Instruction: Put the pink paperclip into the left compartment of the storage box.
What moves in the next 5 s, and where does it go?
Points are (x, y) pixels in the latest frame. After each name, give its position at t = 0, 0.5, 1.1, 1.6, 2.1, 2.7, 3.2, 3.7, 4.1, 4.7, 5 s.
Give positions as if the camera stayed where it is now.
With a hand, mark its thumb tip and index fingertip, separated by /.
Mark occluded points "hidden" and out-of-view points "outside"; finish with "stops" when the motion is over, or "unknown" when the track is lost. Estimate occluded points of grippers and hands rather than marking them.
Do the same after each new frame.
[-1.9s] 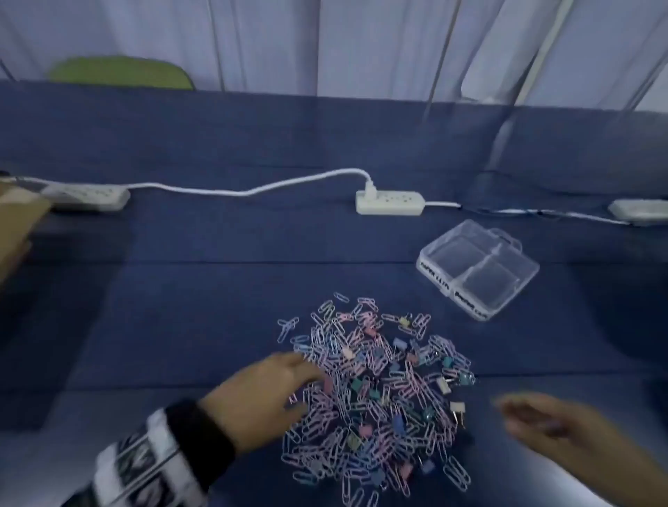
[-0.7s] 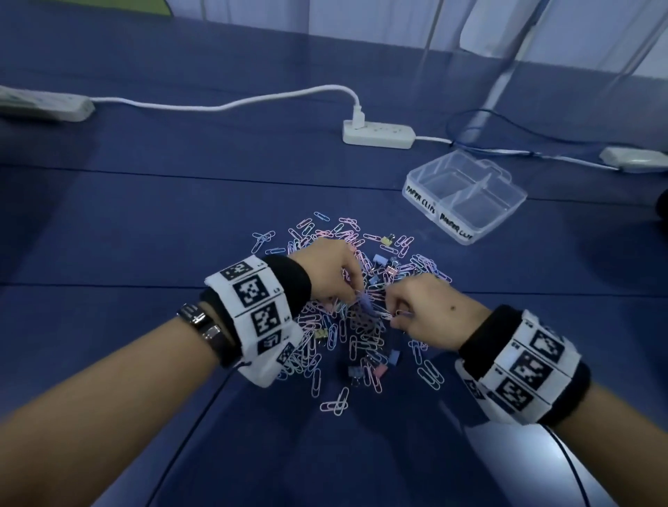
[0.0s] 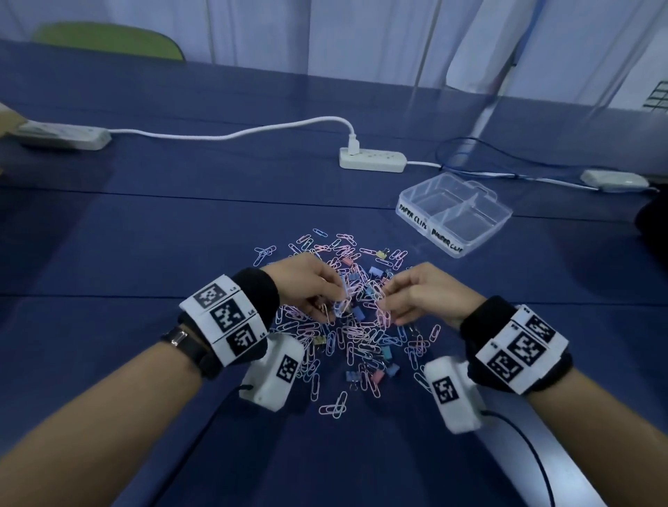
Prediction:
few pink and blue paperclips: (382, 312) (422, 194) (420, 200) (420, 200) (420, 200) hidden hidden hidden hidden hidden hidden
bunch of blue and pink paperclips: (342, 301) (343, 267) (364, 234) (373, 224) (422, 170) (421, 200) stops
bunch of pastel paperclips: hidden hidden hidden hidden hidden (414, 284) (421, 285) (429, 263) (463, 206) (429, 237) (431, 235)
left hand: (344, 296)/(344, 302) (346, 267)/(346, 271) (361, 236)/(366, 239) (369, 226)/(376, 226) (417, 178)/(420, 172) (419, 189)/(427, 186) (414, 187)/(419, 190) (393, 212)/(407, 203) (394, 225)/(395, 225) (379, 283)/(377, 277) (394, 270)/(397, 258)
right hand: (376, 308)/(379, 305) (420, 201)/(427, 197) (429, 193)/(427, 194) (383, 245)/(377, 228) (416, 295)/(403, 269) (412, 295)/(409, 279) (417, 291)/(414, 280) (420, 271)/(420, 261) (452, 211)/(460, 200) (422, 241)/(427, 231) (425, 239)/(427, 230)

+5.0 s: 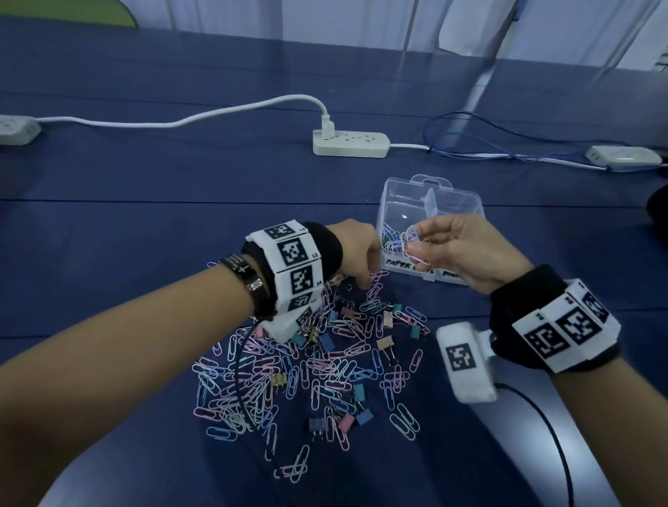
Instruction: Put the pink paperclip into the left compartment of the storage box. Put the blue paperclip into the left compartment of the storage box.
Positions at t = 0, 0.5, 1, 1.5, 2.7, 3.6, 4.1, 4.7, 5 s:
bunch of pink paperclips: hidden hidden (357, 262) (401, 212) (392, 209) (401, 238) (401, 238) hidden hidden
pink paperclip: hidden hidden hidden hidden hidden hidden (409, 322) (409, 206) hidden
few pink paperclips: hidden hidden hidden hidden hidden hidden hidden (364, 270) (402, 211)
left hand: (370, 284)/(375, 267) (371, 289)/(379, 290) (362, 262)/(370, 252) (406, 219)/(414, 214) (402, 199)/(406, 199) (368, 344)/(395, 307) (371, 325)/(378, 322) (371, 272)/(375, 268) (403, 221)/(401, 216)
right hand: (404, 250)/(406, 240) (408, 237)/(401, 227) (411, 211)/(405, 208) (407, 221)/(408, 194) (420, 296)/(414, 282) (420, 328)/(417, 332) (423, 323)/(424, 325) (424, 212)/(421, 213) (444, 229)/(427, 222)

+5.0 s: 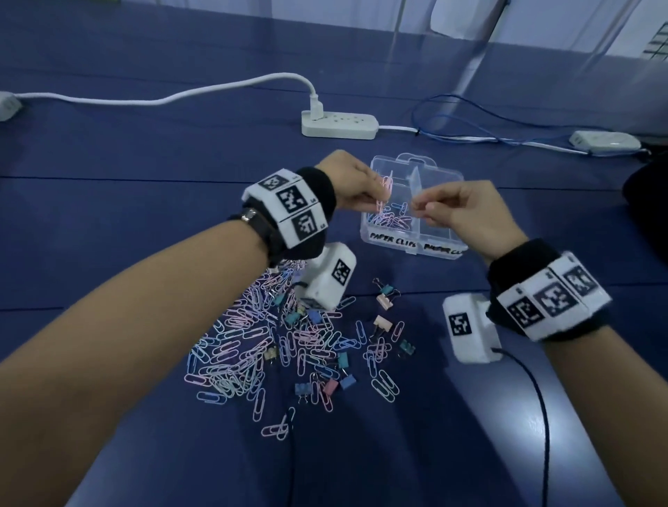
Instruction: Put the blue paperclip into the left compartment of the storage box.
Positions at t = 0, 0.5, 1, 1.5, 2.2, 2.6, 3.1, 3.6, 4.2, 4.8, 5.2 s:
few pink paperclips: (386, 188) (396, 213) (391, 212) hidden hidden hidden hidden hidden hidden hidden hidden
few pink and blue paperclips: hidden hidden hidden hidden (366, 351) (373, 348) (392, 342) (388, 208) hidden hidden hidden
bunch of blue paperclips: hidden hidden hidden hidden hidden (343, 357) (339, 361) (337, 351) (340, 285) (384, 198) (393, 211)
left hand: (387, 199)/(385, 193) (382, 203)/(401, 204) (337, 346)/(367, 303) (335, 340)/(351, 326) (330, 331)/(350, 324) (328, 367)/(365, 349) (334, 353)/(348, 354) (321, 333)/(333, 342) (330, 298)/(335, 289) (384, 209)/(382, 201) (390, 188)/(393, 191)
right hand: (427, 207)/(410, 200) (409, 322)/(402, 305) (389, 313)/(386, 300) (366, 387)/(371, 333) (376, 355)/(363, 349) (386, 348)/(371, 346) (390, 336)/(383, 337) (393, 182)/(392, 175) (385, 269)/(375, 267) (387, 398)/(385, 350) (388, 397)/(381, 355)

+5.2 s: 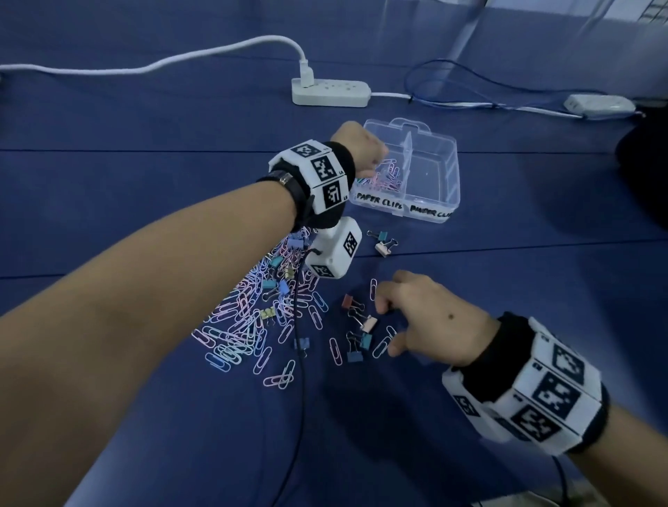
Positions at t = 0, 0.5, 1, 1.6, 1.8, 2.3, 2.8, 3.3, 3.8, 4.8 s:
small bunch of mixed paperclips: hidden hidden (404, 342) (414, 331) (406, 337) (412, 332) (419, 336) (384, 344) (389, 344) (388, 314)
small bunch of pink and blue paperclips: hidden hidden hidden (315, 324) (317, 313) (313, 329) (319, 327) (319, 328) (330, 351) (309, 344)
left hand: (382, 150)/(386, 151) (375, 187)/(391, 181) (310, 329)/(333, 302) (318, 304)/(323, 305) (315, 299)/(329, 296) (309, 317)/(322, 329) (309, 315)/(325, 318) (313, 318)/(320, 324) (325, 333)/(340, 340) (319, 307)/(344, 300)
right hand: (384, 349)/(376, 311) (401, 319)/(380, 320) (405, 341)/(390, 335) (415, 332)/(401, 319) (417, 327)/(393, 328) (422, 335)/(410, 332) (421, 339)/(417, 342) (395, 344)/(374, 345) (386, 341)/(385, 345) (383, 319)/(387, 323)

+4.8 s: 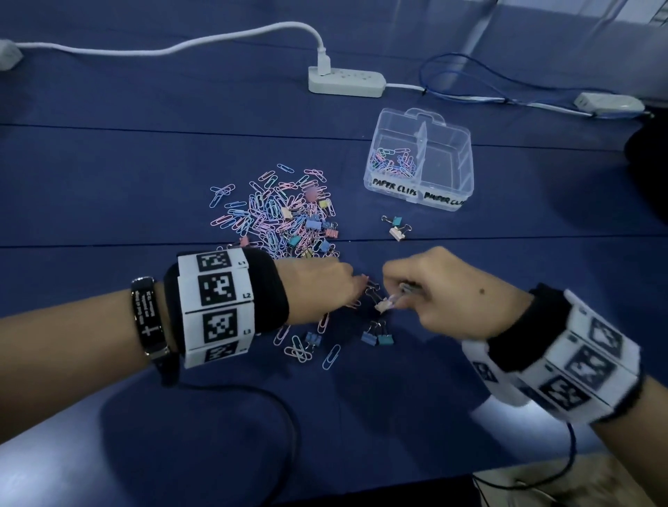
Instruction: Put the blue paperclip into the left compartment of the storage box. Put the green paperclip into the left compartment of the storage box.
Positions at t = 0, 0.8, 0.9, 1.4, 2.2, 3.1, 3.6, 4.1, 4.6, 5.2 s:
small bunch of mixed paperclips: (405, 292) (342, 370) (346, 372) (385, 294) (403, 160) hidden hidden hidden hidden hidden
small bunch of pink and blue paperclips: (325, 321) (317, 325) (324, 328) (327, 320) (392, 125) (397, 160) hidden hidden hidden hidden
handful of pastel paperclips: hidden hidden hidden hidden hidden hidden hidden hidden (271, 296) (285, 302)
left hand: (336, 285)/(359, 281) (322, 314)/(328, 320) (323, 313)/(329, 319) (319, 315)/(334, 324) (383, 134)/(388, 127) (385, 142)/(404, 142) (292, 279)/(298, 259) (292, 253)/(301, 237) (265, 322)/(276, 266) (275, 295)/(284, 295)
right hand: (399, 297)/(405, 299) (359, 361)/(352, 355) (365, 363)/(358, 356) (400, 300)/(396, 302) (407, 138)/(406, 138) (339, 287)/(322, 256) (316, 304)/(312, 261) (322, 292)/(316, 281) (298, 316)/(287, 276) (324, 286)/(316, 286)

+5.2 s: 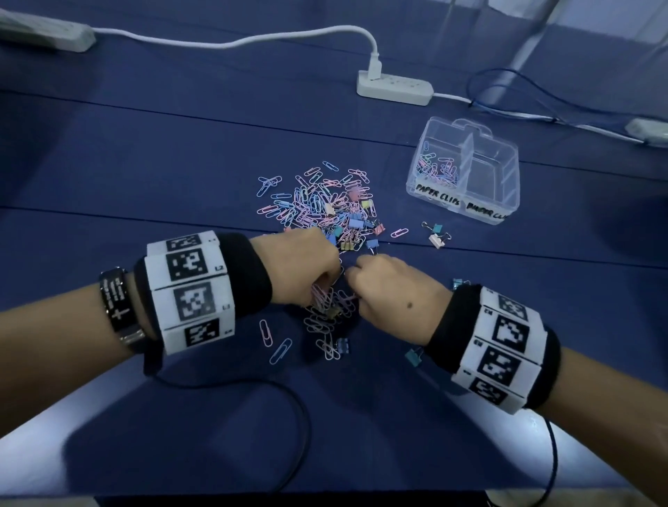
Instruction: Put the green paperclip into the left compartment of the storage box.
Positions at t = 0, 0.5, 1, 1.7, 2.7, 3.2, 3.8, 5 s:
handful of pastel paperclips: (324, 295) (328, 236) (449, 139) (437, 168) stops
pink paperclip: hidden (374, 297) (444, 250) (484, 134) hidden hidden hidden hidden
tangle of pastel paperclips: hidden (327, 310) (327, 310) (327, 310) (327, 310) (338, 307) (329, 280) (322, 285)
yellow binder clip: (316, 282) (316, 282) (316, 282) (316, 282) (316, 282) (332, 287) (351, 293) hidden
left hand: (315, 287)/(323, 289) (332, 243)/(335, 235) (441, 143)/(447, 138) (436, 149)/(453, 146) (288, 333)/(316, 277) (334, 327)/(343, 283) (321, 275)/(332, 277) (321, 277)/(330, 281)
right hand: (363, 283)/(354, 283) (384, 292)/(374, 298) (438, 250)/(445, 256) (479, 138)/(474, 128) (365, 325)/(333, 263) (351, 332)/(327, 268) (354, 296)/(349, 288) (355, 288)/(348, 252)

